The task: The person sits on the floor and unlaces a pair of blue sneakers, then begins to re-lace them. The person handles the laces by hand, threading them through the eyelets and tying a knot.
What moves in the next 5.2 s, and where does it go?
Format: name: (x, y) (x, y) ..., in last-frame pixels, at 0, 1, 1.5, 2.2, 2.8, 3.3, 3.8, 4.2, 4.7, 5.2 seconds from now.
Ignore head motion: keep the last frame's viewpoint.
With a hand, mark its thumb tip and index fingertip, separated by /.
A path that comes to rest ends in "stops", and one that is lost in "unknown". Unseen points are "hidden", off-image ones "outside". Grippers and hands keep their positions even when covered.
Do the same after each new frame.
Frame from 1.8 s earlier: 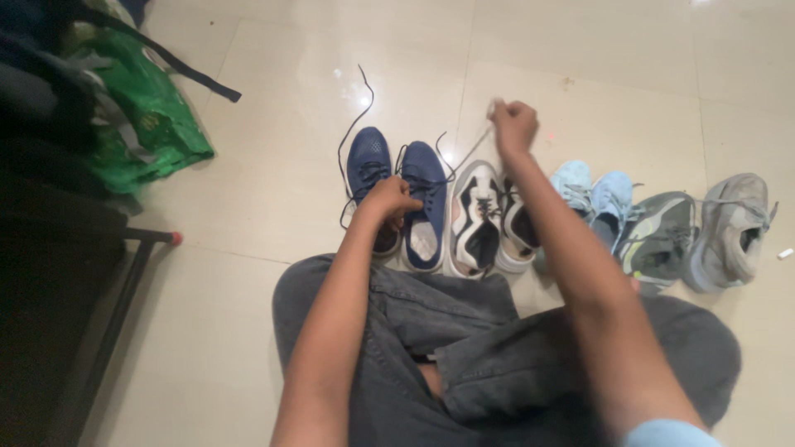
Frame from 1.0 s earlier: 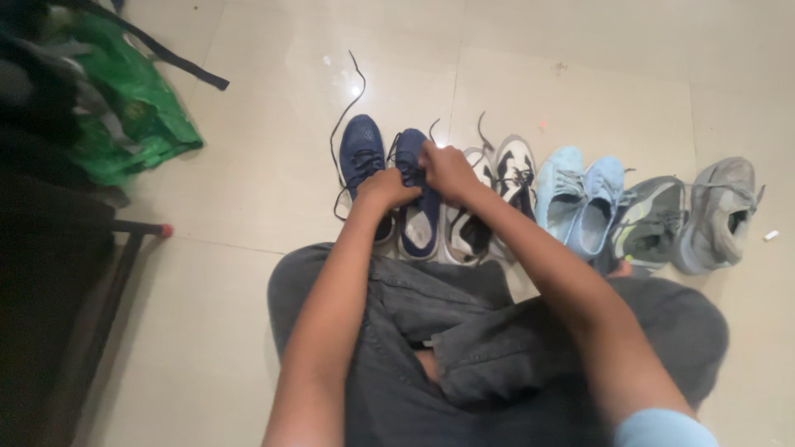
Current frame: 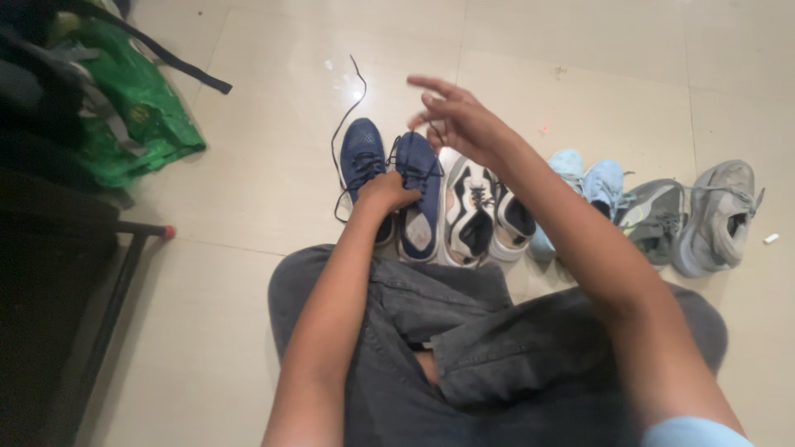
black shoelace: (416, 155) (416, 164) (433, 162) (416, 160) (423, 157) (424, 164) (424, 163) (436, 159) (415, 164) (436, 161)
right hand: (426, 99)/(410, 83) (420, 171)/(438, 171) (462, 123)/(466, 110) (420, 162)/(423, 156) (421, 169)/(418, 153) (421, 171)/(422, 166) (421, 174)/(419, 165) (443, 144)/(444, 143) (416, 167)/(415, 164) (457, 141)/(459, 133)

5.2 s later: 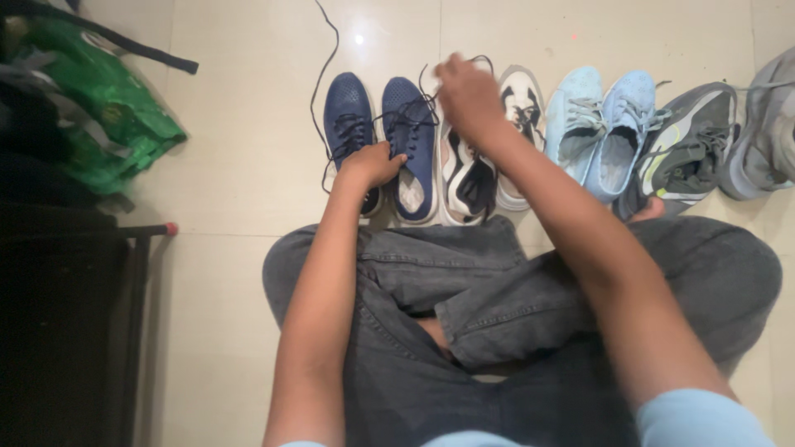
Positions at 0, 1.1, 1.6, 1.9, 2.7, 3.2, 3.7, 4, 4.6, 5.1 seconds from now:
black shoelace: (420, 114) (405, 121) (403, 121) (428, 89) (456, 71) (459, 67) (457, 70) (457, 70) (467, 69) (462, 76)
right hand: (441, 87)/(441, 77) (405, 121)/(407, 112) (414, 117)/(409, 114) (464, 40)/(467, 37) (404, 119)/(396, 106) (406, 129)/(396, 114) (419, 118)/(414, 112) (404, 129)/(404, 117) (417, 108)/(408, 94) (434, 120)/(432, 116)

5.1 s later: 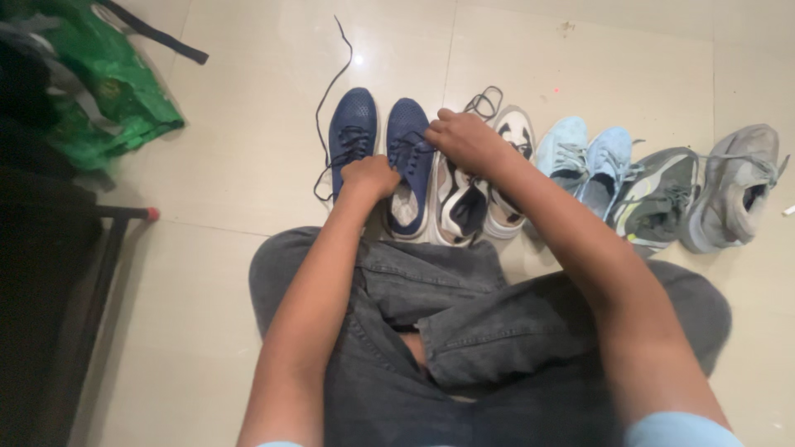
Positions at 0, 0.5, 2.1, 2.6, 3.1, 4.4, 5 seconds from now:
black shoelace: (472, 107) (459, 116) (427, 110) (448, 102) (468, 95) (459, 93) (458, 95)
right hand: (441, 145)/(439, 141) (491, 97)/(498, 93) (415, 134)/(420, 128) unknown

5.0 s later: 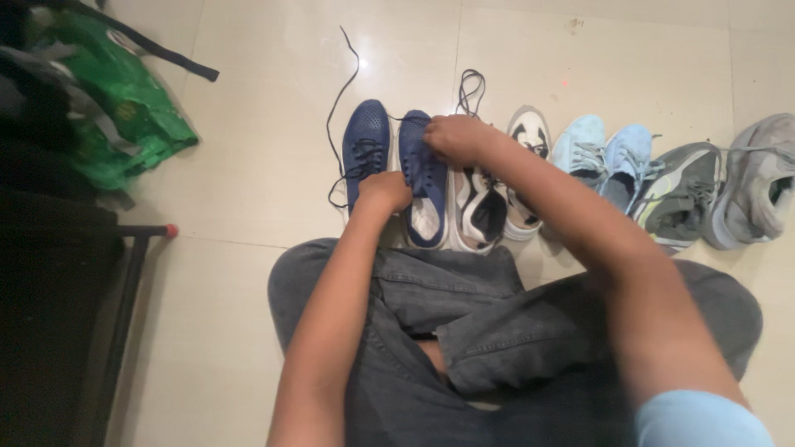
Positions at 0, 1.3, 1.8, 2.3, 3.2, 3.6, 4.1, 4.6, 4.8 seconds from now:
navy blue sneaker: (422, 179) (427, 183) (426, 179) (424, 152) (460, 159) stops
navy blue sneaker: (366, 155) (366, 155) (366, 155) (366, 155) (369, 163) (370, 168) stops
black shoelace: (465, 102) (446, 103) (440, 104) (412, 89) stops
black shoelace: (328, 124) (328, 124) (328, 124) (328, 124) (366, 148) (375, 151) (377, 157) (394, 162) (385, 164)
left hand: (406, 189)/(398, 186) (403, 193)/(398, 188) (403, 194)/(398, 190) (415, 191)/(401, 189) (368, 170)/(362, 164) (378, 137)/(372, 156) (362, 119)/(362, 124) (375, 166)/(369, 161) (366, 167)/(368, 162)
right hand: (440, 155)/(434, 145) (438, 161)/(435, 156) (460, 95)/(457, 85) (421, 90)/(421, 83) (377, 171)/(375, 162) (380, 165)/(384, 160) (443, 105)/(439, 118) (450, 110)/(457, 110) (418, 138)/(420, 131)

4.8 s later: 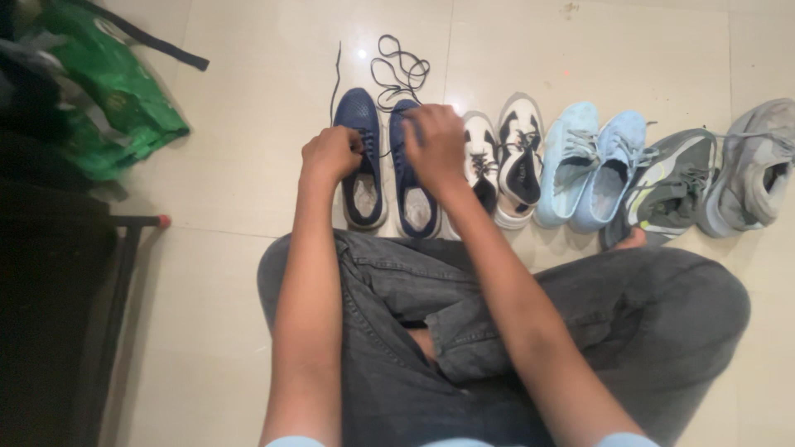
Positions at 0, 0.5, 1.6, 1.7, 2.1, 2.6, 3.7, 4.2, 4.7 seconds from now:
navy blue sneaker: (361, 159) (366, 162) (371, 169) (371, 168) (370, 168) (372, 177) (364, 167) (364, 164) (370, 164)
black shoelace: (376, 151) (368, 148) (369, 146) (369, 145) (368, 138) (382, 150) (361, 152) (359, 125) (367, 140)
left hand: (356, 155)/(358, 150) (365, 150)/(359, 145) (367, 163)/(364, 151) (365, 153)/(359, 146) (357, 139)/(352, 132) (387, 124)/(379, 132) (350, 135)/(347, 137) (345, 79)/(349, 80) (356, 129)/(350, 129)
right hand: (407, 125)/(409, 118) (371, 159)/(374, 145) (376, 155)/(383, 128) (374, 154)/(381, 130) (376, 146)/(376, 147) (371, 159)/(373, 151) (360, 177)/(366, 150) (356, 172)/(365, 143) (372, 137)/(370, 139)

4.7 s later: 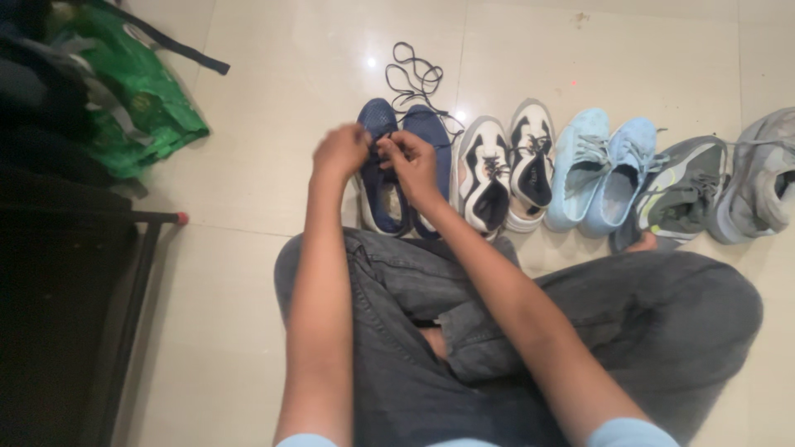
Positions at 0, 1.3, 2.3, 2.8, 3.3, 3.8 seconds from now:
black shoelace: (376, 147) (369, 127) (387, 155) stops
left hand: (367, 135)/(361, 136) (365, 183)/(363, 177) (378, 166)/(379, 161) (378, 148)/(375, 147) (385, 144)/(380, 146) (390, 132)/(392, 140)
right hand: (384, 143)/(381, 145) (369, 103)/(367, 110) (387, 182)/(398, 175) (390, 184)/(400, 181) stops

